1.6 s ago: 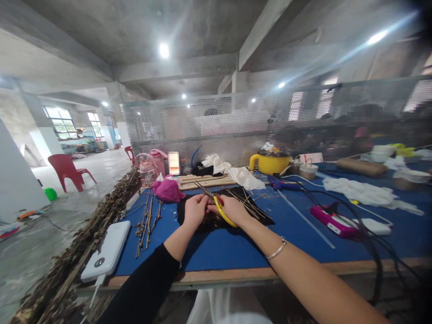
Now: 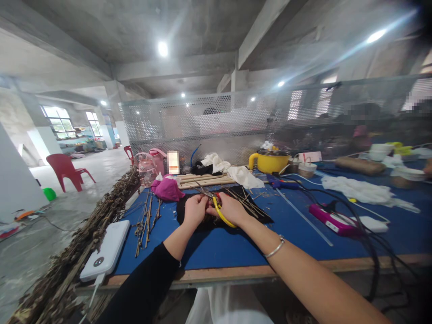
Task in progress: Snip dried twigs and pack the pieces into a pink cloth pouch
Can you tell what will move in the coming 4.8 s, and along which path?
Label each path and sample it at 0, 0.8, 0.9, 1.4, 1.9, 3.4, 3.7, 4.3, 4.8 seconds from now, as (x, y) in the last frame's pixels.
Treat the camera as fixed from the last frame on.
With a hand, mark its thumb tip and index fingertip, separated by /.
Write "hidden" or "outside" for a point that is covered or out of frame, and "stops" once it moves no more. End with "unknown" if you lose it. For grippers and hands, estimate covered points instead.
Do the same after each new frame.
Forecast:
scissors with yellow and red handles: (216, 202) (216, 202) (216, 202) (216, 203) (216, 203) (216, 204) (216, 203) (217, 204) (228, 202)
thin dried twig: (207, 193) (207, 193) (207, 193) (206, 195) (206, 195) (206, 196) (205, 196) (205, 197) (219, 199)
left hand: (207, 197)/(210, 203) (207, 196)/(210, 203) (207, 196)/(210, 203) (205, 197)/(208, 200) (205, 196)/(208, 201) (203, 196)/(205, 203) (203, 196)/(205, 200) (202, 196)/(204, 203) (197, 196)/(197, 205)
right hand: (208, 210)/(218, 201) (207, 208)/(217, 202) (207, 208)/(217, 204) (207, 209)/(217, 202) (207, 207)/(217, 204) (208, 208)/(215, 207) (208, 210)/(217, 205) (210, 210)/(217, 207) (221, 208)/(229, 209)

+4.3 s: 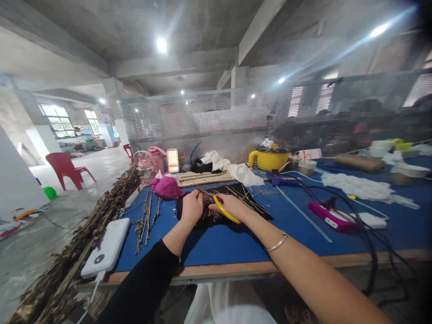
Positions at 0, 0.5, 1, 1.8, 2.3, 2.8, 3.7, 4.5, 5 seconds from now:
scissors with yellow and red handles: (217, 202) (228, 199) (248, 186) (239, 186) (227, 192) (253, 188) stops
thin dried twig: (205, 194) (219, 197) hidden hidden hidden hidden hidden hidden hidden
pile of dried twig clippings: (209, 211) (209, 211) (209, 211) (209, 211) (209, 211) (209, 211) (216, 185) (211, 199) (208, 199)
left hand: (202, 193)/(203, 201) (197, 193)/(197, 202) (196, 189)/(197, 193) (198, 192)/(198, 191) (193, 191)/(194, 190) (205, 192)/(201, 187) (209, 188)/(206, 182) (206, 185)/(201, 182) (172, 179)/(169, 180)
right hand: (209, 207)/(217, 205) (221, 206)/(229, 206) (246, 195)/(250, 190) (234, 193)/(234, 189) (228, 199)/(229, 195) (254, 193)/(259, 195) (234, 195)/(233, 192) (207, 190)/(208, 185) (191, 188)/(193, 182)

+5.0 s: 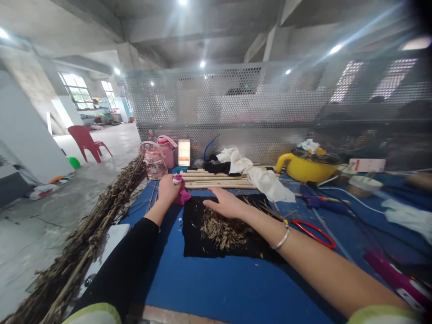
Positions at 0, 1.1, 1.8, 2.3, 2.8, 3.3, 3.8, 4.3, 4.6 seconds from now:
scissors with yellow and red handles: (294, 225) (297, 236) (326, 264) (321, 260) stops
pink cloth pouch with white lining: (180, 192) (176, 242) (178, 244) (178, 241) (179, 241) (179, 244) (198, 222) (187, 233) (187, 233)
pile of dried twig clippings: (223, 229) (236, 209) stops
crumpled white cloth: (269, 184) (269, 184) (269, 184) (263, 178) (258, 169) stops
left hand: (180, 182)/(177, 181) (179, 229)/(176, 229) (180, 230)/(177, 228) (181, 232)/(178, 230) (182, 233)/(178, 229) (183, 231)/(180, 230) (198, 220)/(202, 209) (171, 221)/(173, 219) (161, 214)/(161, 217)
right hand: (202, 203)/(205, 190) (303, 242)/(302, 224) (324, 256)/(320, 239) (272, 188)/(274, 187) (260, 189)/(266, 187) (263, 189)/(263, 187) (244, 191)/(246, 179) (195, 224)/(191, 223) (220, 238)/(215, 242)

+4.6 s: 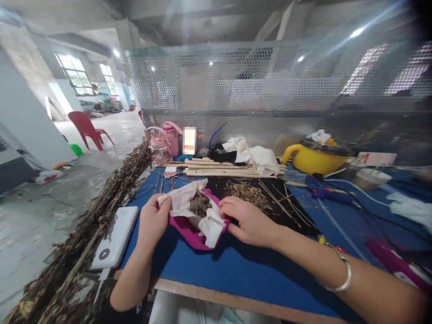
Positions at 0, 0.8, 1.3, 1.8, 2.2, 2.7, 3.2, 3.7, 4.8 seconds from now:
scissors with yellow and red handles: (323, 241) (323, 241) (323, 241) (323, 241) (323, 241) (323, 241) (323, 241) (337, 256) (382, 280)
pink cloth pouch with white lining: (196, 216) (192, 216) (196, 224) (199, 224) (201, 226) (195, 221) (190, 219) (209, 229) (209, 229)
left hand: (170, 197)/(170, 200) (158, 192)/(155, 186) (176, 171)/(174, 171) (193, 178)/(191, 182) (228, 208)/(227, 197) (249, 270)/(251, 247) (248, 215)/(239, 205) (247, 206)/(236, 195) (240, 199)/(231, 187)
right hand: (229, 221)/(224, 224) (227, 216)/(219, 216) (237, 228)/(228, 227) (244, 228)/(237, 213) (232, 207)/(232, 183) (245, 196)/(248, 179) (273, 208)/(275, 201) (318, 256)/(330, 236) (372, 304)/(332, 264)

